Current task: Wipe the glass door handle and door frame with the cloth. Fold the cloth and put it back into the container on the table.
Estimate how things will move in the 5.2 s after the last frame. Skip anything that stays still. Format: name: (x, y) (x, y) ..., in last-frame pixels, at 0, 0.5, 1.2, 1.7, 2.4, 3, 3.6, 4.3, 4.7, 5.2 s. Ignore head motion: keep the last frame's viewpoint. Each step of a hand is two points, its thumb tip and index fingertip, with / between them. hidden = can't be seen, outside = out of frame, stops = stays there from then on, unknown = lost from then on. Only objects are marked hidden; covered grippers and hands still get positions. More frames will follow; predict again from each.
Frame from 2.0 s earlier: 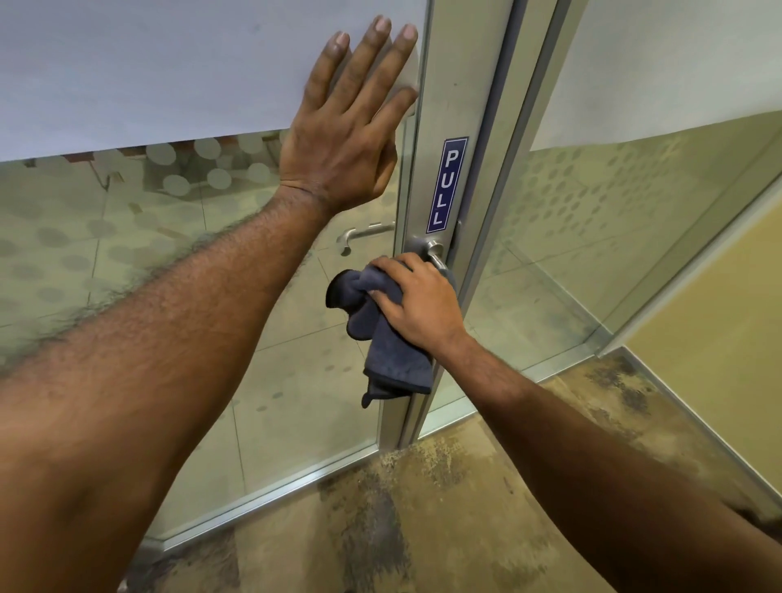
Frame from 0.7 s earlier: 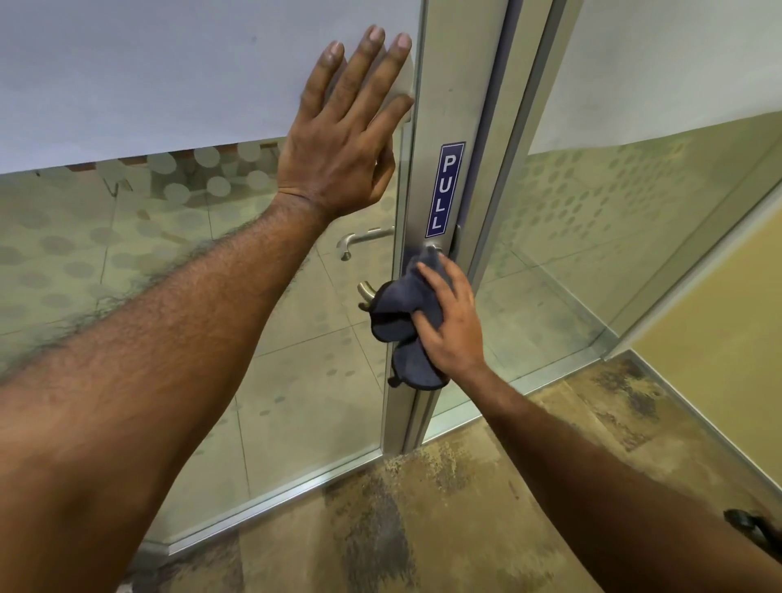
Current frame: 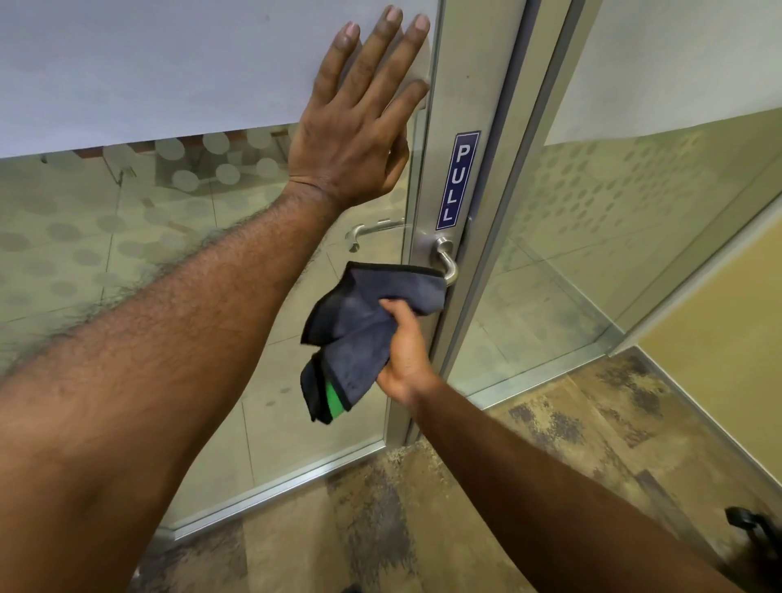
grey and green cloth: (364, 333) (410, 350) (437, 279) (429, 273) (437, 279) (416, 340) (441, 391) (501, 412) (502, 403) (504, 409)
left hand: (397, 115)/(406, 73) (396, 117)/(402, 77) (397, 117)/(405, 78) (397, 117)/(404, 75) (397, 116)/(408, 74) (396, 119)/(405, 78) (427, 189)/(435, 144) (510, 374)/(501, 348) (509, 368)/(506, 352) (523, 371)/(517, 361)
right hand: (379, 304)/(360, 301) (408, 346)/(422, 290) (373, 302)/(365, 270) (391, 314)/(388, 268) (380, 310)/(370, 263) (435, 316)/(451, 288) (459, 372)/(458, 345) (536, 382)/(514, 377) (568, 395)/(555, 350) (535, 405)/(548, 368)

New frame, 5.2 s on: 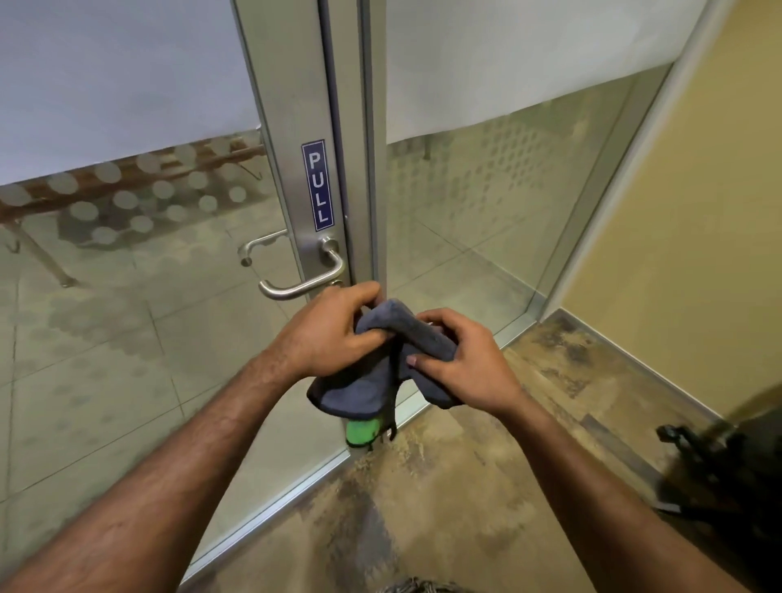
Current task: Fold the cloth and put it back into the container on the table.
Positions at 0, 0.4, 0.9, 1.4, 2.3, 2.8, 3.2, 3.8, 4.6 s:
grey and green cloth: (381, 367) (394, 358) (420, 377) (429, 372) (450, 394) (473, 378) (488, 367) (522, 369) (539, 383)
left hand: (388, 330)/(379, 323) (392, 310)/(401, 306) (388, 326)/(402, 323) (369, 358)/(390, 329) (441, 329)/(435, 332) (450, 313)/(458, 314) (453, 362)/(431, 340) (494, 337)/(436, 306) (525, 383)/(523, 334)
right hand: (409, 358)/(415, 325) (440, 341)/(442, 320) (454, 342)/(441, 344) (446, 310)/(434, 313) (453, 332)/(450, 344) (480, 351)/(469, 337) (537, 333)/(519, 318) (575, 359)/(591, 324) (577, 409)/(593, 358)

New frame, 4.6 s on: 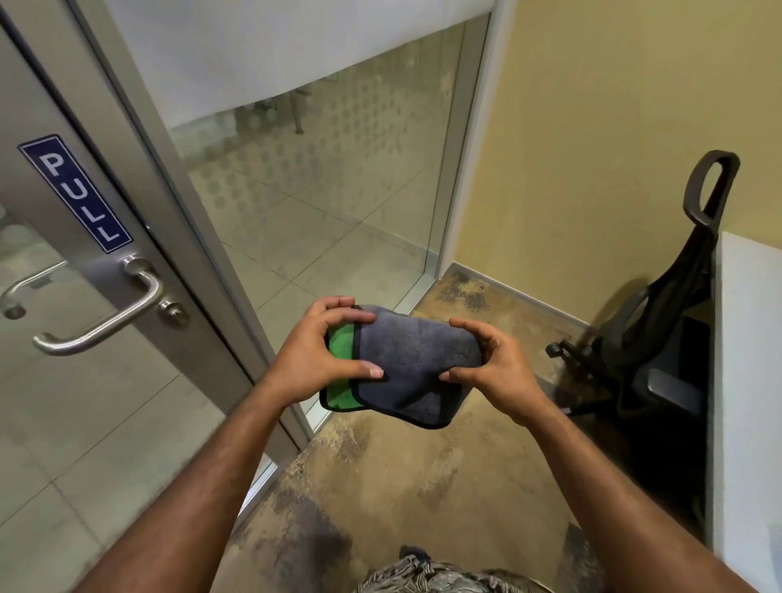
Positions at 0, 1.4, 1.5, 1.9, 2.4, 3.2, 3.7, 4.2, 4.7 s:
grey and green cloth: (401, 364) (458, 398) (465, 411) (513, 482) (660, 578) outside outside outside outside
left hand: (381, 372)/(375, 320) (413, 372)/(421, 375) (423, 385)/(431, 388) (471, 438)/(478, 437) (612, 509)/(621, 513) outside outside outside outside
right hand: (442, 379)/(450, 323) (501, 405)/(500, 386) (507, 422)/(508, 404) (564, 515)/(573, 488) outside outside outside outside outside

